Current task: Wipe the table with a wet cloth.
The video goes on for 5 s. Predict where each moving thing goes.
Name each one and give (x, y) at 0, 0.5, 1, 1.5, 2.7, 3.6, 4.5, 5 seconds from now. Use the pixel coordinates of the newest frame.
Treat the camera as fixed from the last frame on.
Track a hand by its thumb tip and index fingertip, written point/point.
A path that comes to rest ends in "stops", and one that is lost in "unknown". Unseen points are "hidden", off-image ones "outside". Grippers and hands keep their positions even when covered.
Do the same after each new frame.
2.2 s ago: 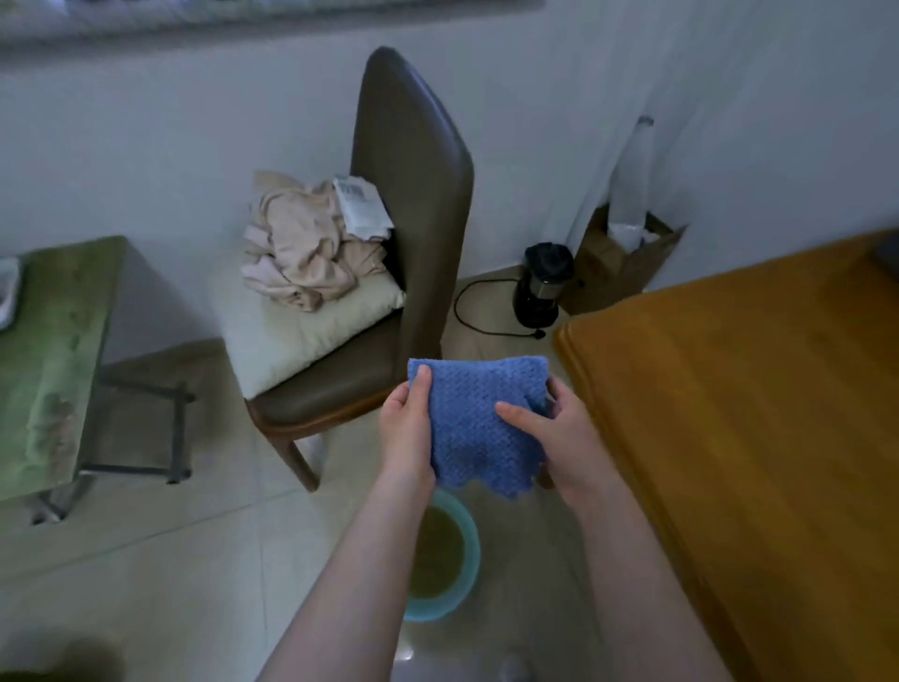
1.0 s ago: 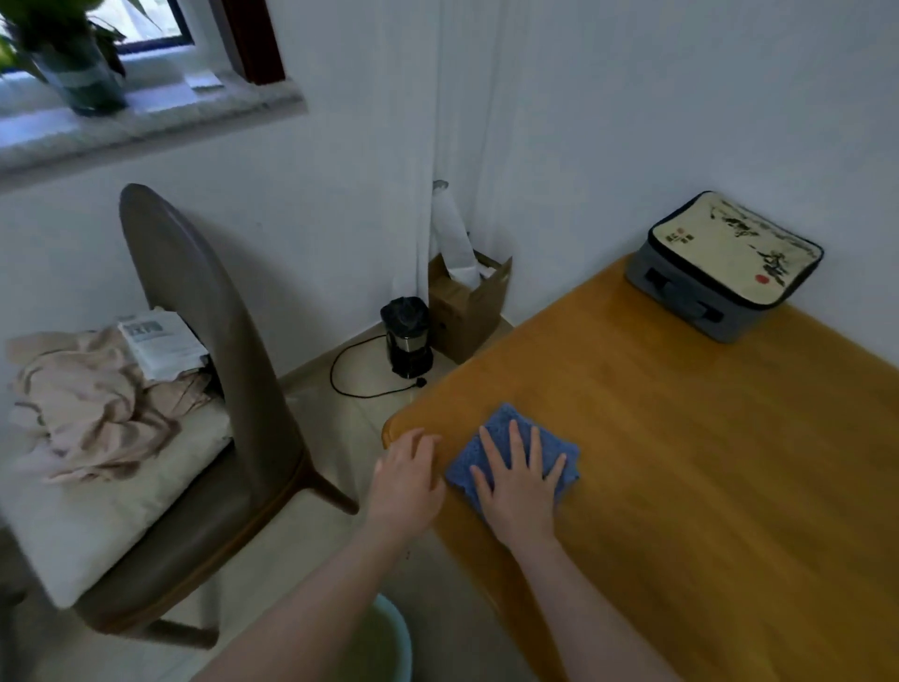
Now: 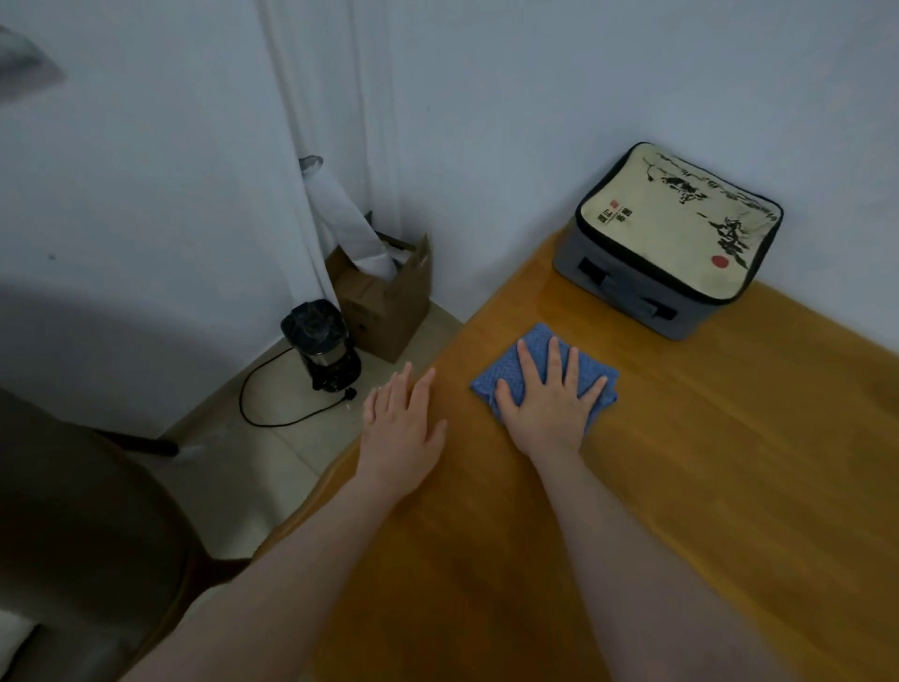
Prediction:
blue cleaning cloth: (545, 381) (538, 307) (481, 382) (368, 503) (514, 562) (625, 366) (628, 484) (540, 644)
left hand: (443, 412)/(429, 361) (455, 356)/(460, 320) (378, 427)/(378, 385) (270, 568)/(282, 503) (397, 575)/(381, 499) (533, 398)/(529, 357) (500, 484)/(500, 436) (450, 601)/(448, 536)
right hand: (502, 379)/(525, 343) (501, 304)/(519, 272) (440, 379)/(458, 339) (317, 517)/(339, 456) (462, 568)/(485, 511) (586, 359)/(607, 324) (584, 479)/(601, 432) (488, 656)/(505, 576)

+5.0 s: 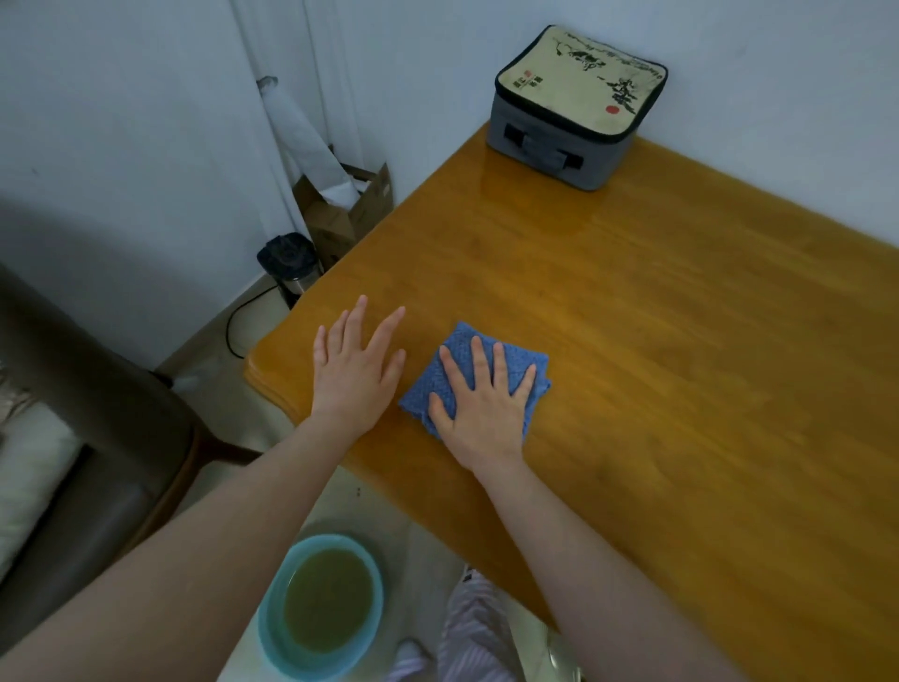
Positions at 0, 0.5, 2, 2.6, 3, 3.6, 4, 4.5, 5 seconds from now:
blue cleaning cloth: (475, 387) (460, 479) (646, 249) (665, 190) (675, 178) (722, 211) (703, 250) (673, 311) (639, 380)
left hand: (401, 348)/(397, 306) (385, 432)/(379, 381) (601, 250)/(601, 218) (637, 207)/(634, 182) (657, 204)/(656, 178) (654, 231)/(654, 201) (648, 267)/(649, 232) (599, 318)/(588, 277) (549, 395)/(532, 352)
right hand: (434, 392)/(448, 350) (418, 495)/(424, 441) (614, 247)/(621, 219) (633, 186)/(641, 163) (643, 172)/(651, 152) (691, 200)/(702, 180) (669, 242)/(680, 217) (636, 305)/(647, 274) (600, 376)/(610, 337)

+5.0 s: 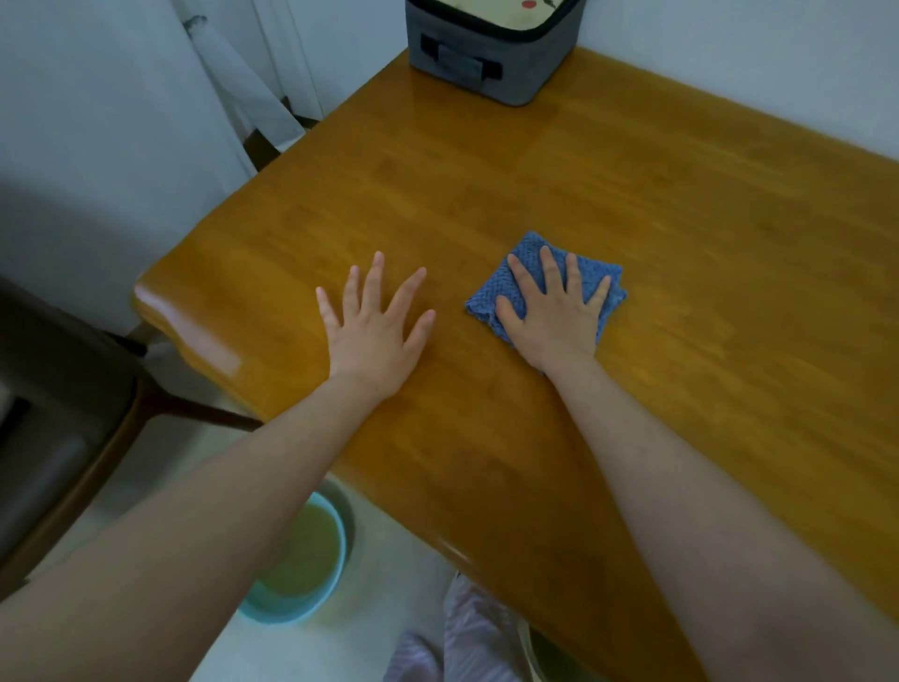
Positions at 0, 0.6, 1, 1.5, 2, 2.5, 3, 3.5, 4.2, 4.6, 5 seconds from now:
blue cleaning cloth: (546, 297) (474, 403) (457, 458) (501, 508) (565, 467) (632, 336) (663, 237) (699, 166) (734, 129) (793, 151) (774, 187)
left hand: (431, 308)/(420, 267) (391, 381)/(375, 325) (389, 419)/(374, 364) (423, 450)/(401, 392) (502, 414)/(481, 361) (535, 330)/(520, 287) (584, 235)/(579, 196) (613, 161)/(613, 130) (645, 146)/(647, 110) (658, 182)/(661, 147) (658, 203)/(654, 167)
right hand: (501, 293)/(518, 254) (419, 412)/(439, 356) (388, 474)/(412, 412) (452, 529)/(457, 460) (524, 486)/(520, 424) (590, 342)/(592, 297) (621, 239)/(631, 202) (661, 162)/(674, 134) (699, 123)/(709, 100) (754, 145)/(765, 121) (736, 181)/(742, 153)

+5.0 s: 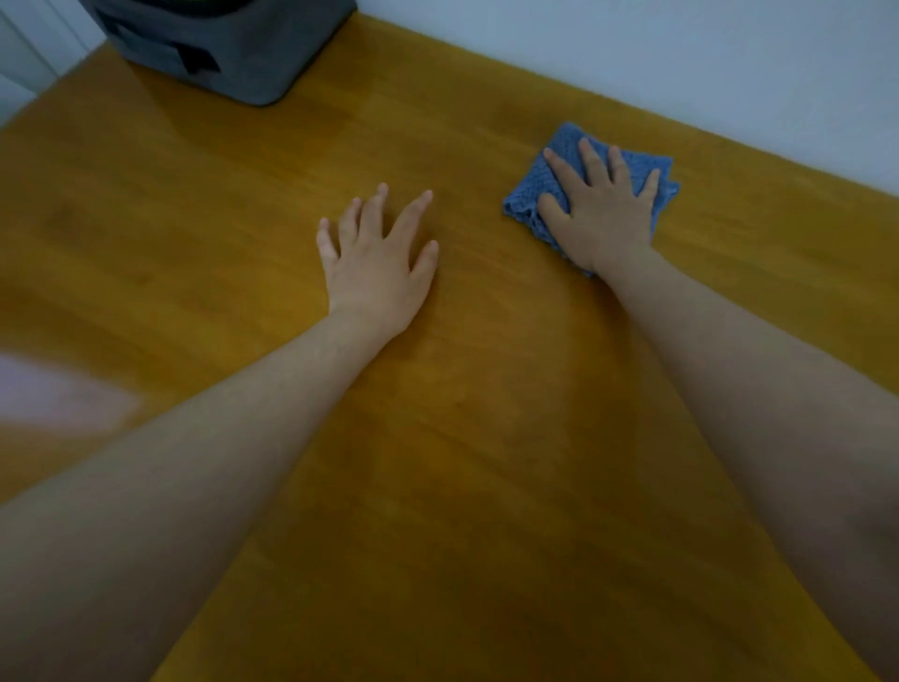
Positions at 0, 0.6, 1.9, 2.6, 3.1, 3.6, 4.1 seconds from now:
blue cleaning cloth: (591, 194) (497, 361) outside (543, 603) (596, 426) (621, 326) (651, 213)
left hand: (429, 237)/(422, 187) (353, 393)/(328, 329) outside (367, 673)/(329, 586) (499, 481)/(456, 405) (520, 389)/(478, 321) (542, 313)/(506, 253)
right hand: (542, 191)/(553, 151) (436, 377)/(442, 312) outside (480, 638)/(478, 536) (546, 448)/(537, 370) (569, 337)/(572, 274) (604, 218)/(613, 169)

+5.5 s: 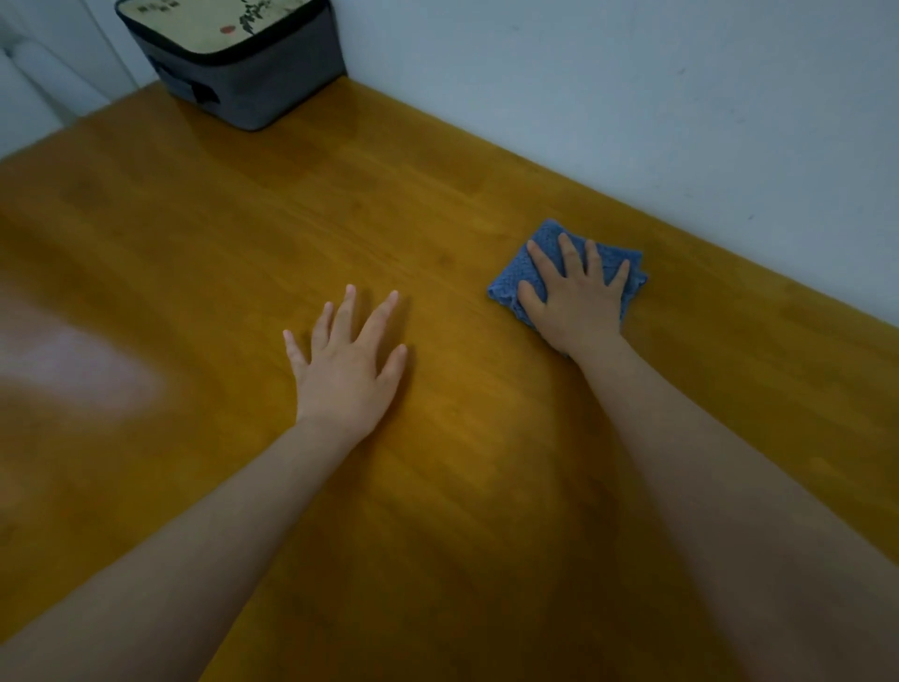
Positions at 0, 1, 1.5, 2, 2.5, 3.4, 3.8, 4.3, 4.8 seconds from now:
blue cleaning cloth: (569, 281) (345, 566) outside outside outside (504, 617) (558, 547) (609, 471) (682, 348)
left hand: (403, 341)/(391, 288) (97, 635)/(69, 549) outside outside outside outside outside (527, 667)/(450, 612) (637, 497)/(574, 458)
right hand: (522, 279)/(536, 241) (272, 592)/(311, 496) outside outside outside (455, 668)/(430, 568) (522, 597)/(481, 516) (581, 514)/(540, 444) (668, 380)/(617, 333)

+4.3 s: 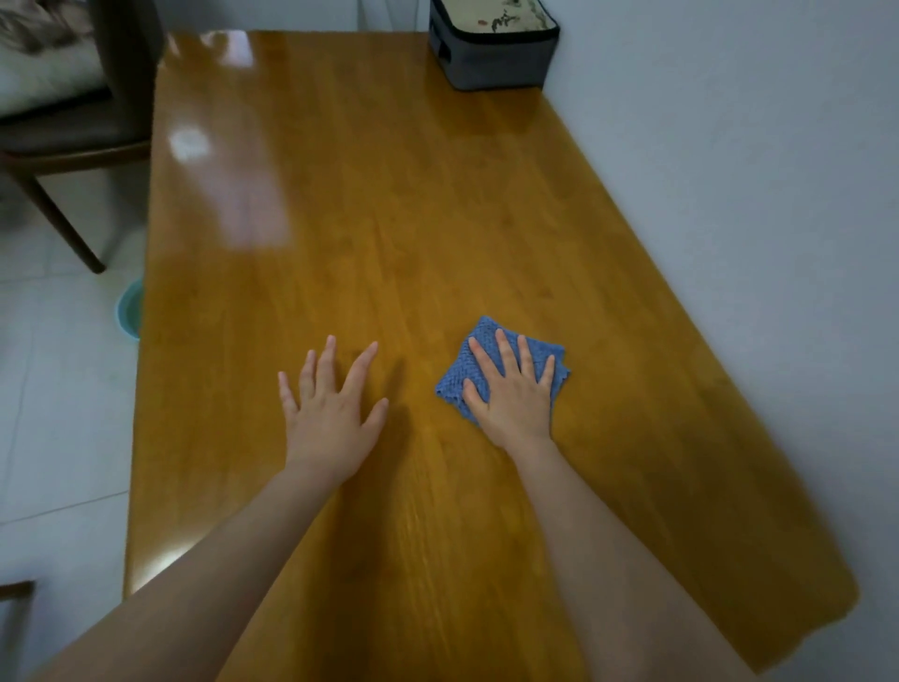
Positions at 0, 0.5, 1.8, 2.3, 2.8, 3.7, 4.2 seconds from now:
blue cleaning cloth: (503, 375) (608, 356) (694, 442) (582, 498) (403, 563) outside outside
left hand: (384, 393)/(370, 338) (502, 383)/(485, 340) (515, 474)/(494, 420) (398, 531)/(374, 473) (236, 600)/(211, 542) outside/(81, 666) outside/(247, 648)
right hand: (469, 378)/(477, 338) (580, 360)/(576, 323) (664, 445)/(662, 400) (543, 506)/(551, 450) (350, 599)/(364, 528) outside outside

